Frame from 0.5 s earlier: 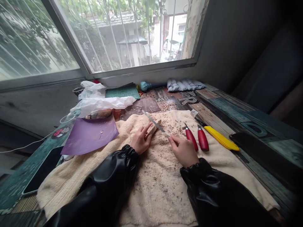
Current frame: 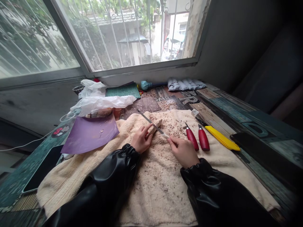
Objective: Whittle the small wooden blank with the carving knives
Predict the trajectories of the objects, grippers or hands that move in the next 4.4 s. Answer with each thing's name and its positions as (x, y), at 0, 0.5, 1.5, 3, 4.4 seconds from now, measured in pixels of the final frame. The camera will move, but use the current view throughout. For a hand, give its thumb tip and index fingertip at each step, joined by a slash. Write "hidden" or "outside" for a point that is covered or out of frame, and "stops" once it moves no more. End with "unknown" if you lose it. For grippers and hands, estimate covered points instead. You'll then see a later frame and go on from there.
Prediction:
right hand: (170, 140)/(167, 141) (169, 141)/(166, 140) (169, 141)/(167, 142) (169, 143)/(167, 145) (168, 143)/(167, 147)

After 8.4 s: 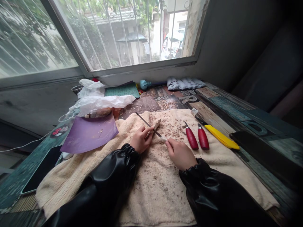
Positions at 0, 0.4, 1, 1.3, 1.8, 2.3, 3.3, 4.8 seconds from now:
left hand: (152, 135)/(154, 129) (152, 135)/(154, 129) (151, 135)/(152, 130) (150, 134)/(150, 131) (149, 133)/(149, 133) (150, 134)/(147, 135) (150, 135)/(147, 136) (150, 136)/(149, 137)
right hand: (167, 143)/(168, 148) (167, 144)/(168, 149) (167, 144)/(167, 151) (166, 144)/(164, 147) (169, 149)/(166, 149) (166, 148)/(166, 152) (165, 150)/(164, 154) (165, 147)/(165, 153)

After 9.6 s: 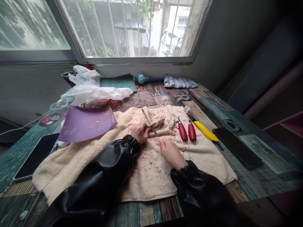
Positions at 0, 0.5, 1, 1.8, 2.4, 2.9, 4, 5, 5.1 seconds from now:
thin metal saw blade: (151, 125) (152, 127) (149, 121) (150, 125) (154, 122) (150, 120) (146, 111) (148, 109) (149, 107)
small wooden blank: (156, 124) (157, 124) (157, 125) (157, 126) (164, 131) (159, 125) (156, 119) stops
left hand: (149, 129)/(147, 130) (150, 130)/(148, 130) (150, 131)/(149, 131) (150, 130)/(148, 131) (155, 135)/(153, 135) (153, 130)/(151, 130) (153, 129)/(151, 130) (149, 127)/(151, 123) (148, 126)/(150, 123)
right hand: (160, 138)/(158, 145) (161, 139)/(160, 146) (159, 137)/(158, 142) (159, 138)/(158, 143) (161, 139)/(160, 143) (159, 132)/(157, 138) (157, 133)/(156, 135) (159, 131)/(157, 134) (160, 130)/(158, 133)

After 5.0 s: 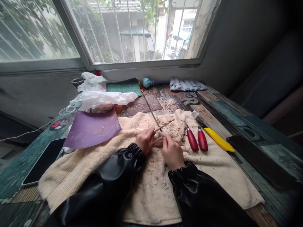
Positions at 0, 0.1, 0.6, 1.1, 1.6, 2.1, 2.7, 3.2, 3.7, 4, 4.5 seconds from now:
thin metal saw blade: (153, 114) (155, 112) (165, 109) (162, 120) (160, 124) (160, 125) (159, 123) (158, 123) (157, 124) (157, 126) (160, 125)
small wooden blank: (164, 125) (163, 127) (157, 121) (159, 127) (161, 129) (161, 128) (162, 129) (162, 130) (162, 129) stops
left hand: (155, 134)/(156, 130) (154, 133)/(156, 129) (151, 129)/(151, 132) (152, 132)/(152, 130) (155, 134)/(154, 131) (156, 135)/(156, 132) (157, 136)/(158, 129) (158, 137)/(161, 129) (158, 136)/(159, 127) (156, 135)/(156, 125) (155, 135)/(154, 123)
right hand: (165, 139)/(163, 141) (166, 138)/(164, 140) (171, 135)/(167, 139) (171, 139)/(168, 145) (171, 142)/(168, 147) (171, 142)/(168, 147) (170, 141)/(169, 148) (169, 141)/(169, 149) (170, 142)/(169, 150) (170, 143)/(172, 152) (172, 142)/(171, 149)

